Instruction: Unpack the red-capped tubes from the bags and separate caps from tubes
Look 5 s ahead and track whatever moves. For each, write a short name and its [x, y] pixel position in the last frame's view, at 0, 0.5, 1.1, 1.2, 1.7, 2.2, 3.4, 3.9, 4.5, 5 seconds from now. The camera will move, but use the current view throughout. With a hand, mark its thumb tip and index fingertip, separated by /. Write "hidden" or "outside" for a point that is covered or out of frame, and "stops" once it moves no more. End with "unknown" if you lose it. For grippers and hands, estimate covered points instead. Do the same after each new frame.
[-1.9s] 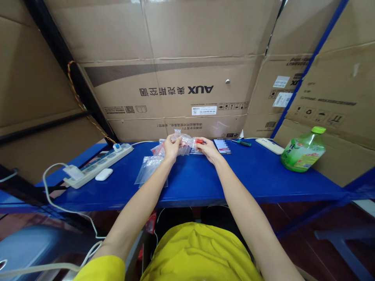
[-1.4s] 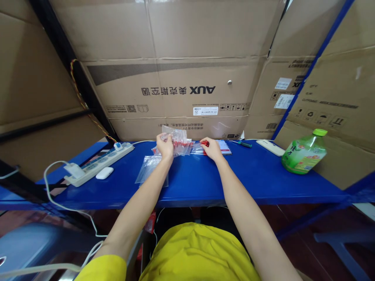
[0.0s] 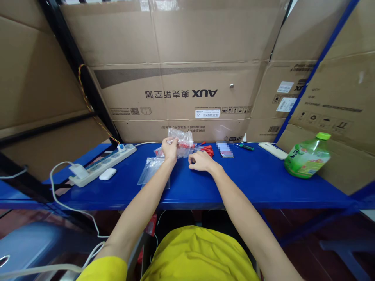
clear zip bag: [180, 139] [180, 139] [182, 138] [182, 139] [190, 139] [192, 141] [188, 152] [190, 161] [188, 159] [185, 154]
single red-capped tube: [192, 160] [194, 159] [197, 158] [199, 158] [204, 163] stops
left hand: [177, 139]/[173, 138] [177, 138]/[173, 138] [179, 139]/[174, 138] [179, 139]/[174, 138] [188, 139]/[183, 140] [184, 137]/[182, 140] [187, 137]/[186, 142] [195, 144]/[195, 147] [194, 144]/[193, 147] [188, 138]/[185, 143]
right hand: [190, 166]/[191, 164] [195, 163]/[195, 160] [200, 164]/[197, 162] [203, 164]/[198, 163] [198, 142]/[202, 141] [201, 139]/[201, 141] [198, 144]/[200, 145] [194, 146]/[196, 148] stops

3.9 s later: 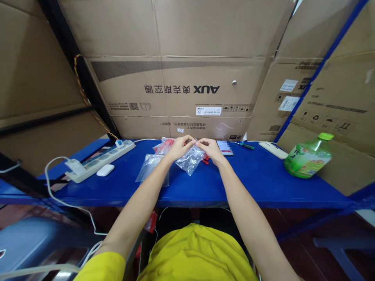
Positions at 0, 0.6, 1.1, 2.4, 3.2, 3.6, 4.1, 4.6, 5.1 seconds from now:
clear zip bag: [190, 158] [189, 157] [185, 151] [153, 162] [158, 172] stops
clear zip bag: hidden hidden hidden [173, 147] [171, 144] [178, 138] [182, 149] [184, 151] [188, 151]
bunch of red-capped tubes: hidden hidden hidden [173, 144] [171, 136] [179, 133] [184, 147] [188, 150] [191, 147]
left hand: [195, 141]/[195, 144] [194, 141]/[193, 144] [188, 136]/[185, 140] [153, 150]/[147, 152] [158, 159]/[150, 155] [160, 135]/[155, 136] [187, 141]/[187, 141] [190, 140]/[186, 146] [188, 140]/[186, 145]
right hand: [194, 144]/[196, 146] [194, 144]/[196, 146] [194, 141]/[197, 146] [181, 147]/[181, 145] [168, 134]/[171, 132] [179, 133]/[183, 127] [190, 140]/[188, 142] [189, 144]/[192, 145] [199, 143]/[199, 141]

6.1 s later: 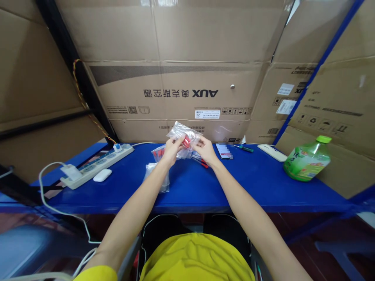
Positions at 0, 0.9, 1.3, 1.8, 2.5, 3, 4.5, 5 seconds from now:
clear zip bag: [183, 135] [185, 137] [184, 139] [185, 138] [180, 142] [188, 138] [187, 162] [186, 158]
bunch of red-capped tubes: [185, 141] [190, 141] [193, 143] [200, 143] [203, 152] [202, 156] hidden hidden
left hand: [186, 135]/[185, 137] [190, 140]/[189, 139] [191, 143]/[189, 142] [186, 141]/[182, 138] [182, 143]/[179, 139] [189, 142]/[185, 139] [192, 145]/[191, 148] [189, 142]/[187, 146]
right hand: [190, 145]/[191, 135] [190, 146]/[190, 136] [193, 143]/[193, 138] [201, 142]/[201, 139] [204, 158]/[201, 155] [197, 140]/[197, 143] [190, 148]/[192, 149] [190, 146]/[193, 148]

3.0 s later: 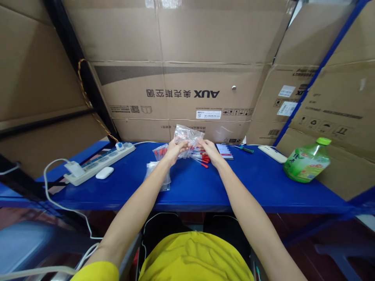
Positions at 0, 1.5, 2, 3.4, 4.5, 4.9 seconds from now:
clear zip bag: [189, 137] [188, 161] [186, 157] [145, 176] stops
clear zip bag: hidden hidden hidden [170, 151] [172, 146] [185, 150]
bunch of red-capped tubes: hidden hidden hidden [170, 149] [172, 142] [187, 146]
left hand: [190, 141]/[186, 138] [193, 145]/[191, 147] [190, 142]/[188, 146] [145, 154]/[136, 156] [170, 136]/[171, 138] [190, 141]/[189, 143]
right hand: [197, 140]/[197, 143] [191, 147]/[193, 149] [191, 146]/[193, 148] [191, 144]/[190, 143] [195, 143]/[193, 142] [194, 140]/[191, 141]

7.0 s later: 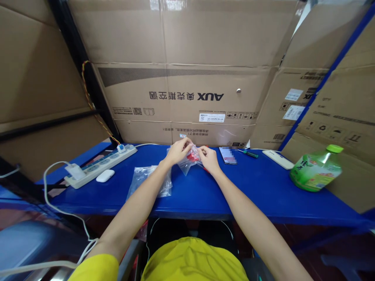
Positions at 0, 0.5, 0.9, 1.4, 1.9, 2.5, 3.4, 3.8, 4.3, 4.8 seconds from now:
clear zip bag: [188, 159] [188, 157] [187, 156] [188, 154] [190, 153] [190, 153] [192, 154] [192, 153] [195, 144] [193, 144]
bunch of red-capped tubes: [191, 157] [192, 156] [193, 156] [192, 159] [194, 155] [193, 157] [196, 154] [192, 156] [197, 144] [194, 146]
left hand: [192, 145]/[192, 146] [193, 142]/[190, 146] [196, 144]/[189, 153] [195, 148]/[193, 156] [195, 148]/[194, 152] [194, 151]/[193, 153] [191, 152]/[190, 155] [192, 147]/[190, 150] [188, 140]/[186, 144] [190, 139]/[189, 141]
right hand: [198, 149]/[196, 154] [200, 151]/[197, 153] [197, 150]/[195, 154] [196, 154]/[195, 158] [197, 149]/[196, 152] [196, 150]/[196, 154] [202, 148]/[202, 150] [198, 152]/[191, 150] [203, 144]/[201, 138] [200, 146]/[197, 143]

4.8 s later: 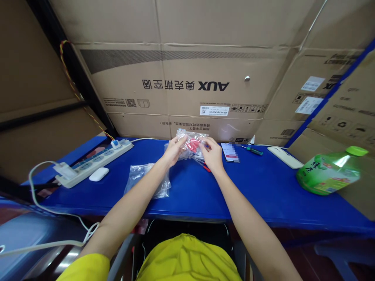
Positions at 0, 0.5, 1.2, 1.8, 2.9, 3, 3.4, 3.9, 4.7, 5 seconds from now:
clear zip bag: [191, 144] [189, 145] [188, 147] [170, 139] [191, 147] [191, 149] [190, 158] [189, 160] [190, 157] [188, 155]
bunch of red-capped tubes: [193, 145] [193, 144] [195, 147] [208, 144] [208, 160] stops
left hand: [189, 137]/[188, 138] [189, 137]/[187, 139] [191, 139]/[191, 140] [166, 129]/[163, 133] [184, 135]/[179, 134] [185, 137]/[180, 131] [196, 146]/[196, 147] [196, 145]/[195, 147] [196, 142]/[193, 144] [188, 136]/[186, 141]
right hand: [200, 144]/[197, 140] [195, 151]/[195, 141] [195, 149]/[195, 143] [209, 146]/[210, 142] [203, 142]/[204, 143] [200, 143]/[203, 145] [193, 148]/[196, 148] [196, 147]/[197, 149] [198, 145]/[199, 147] [201, 143]/[200, 145]

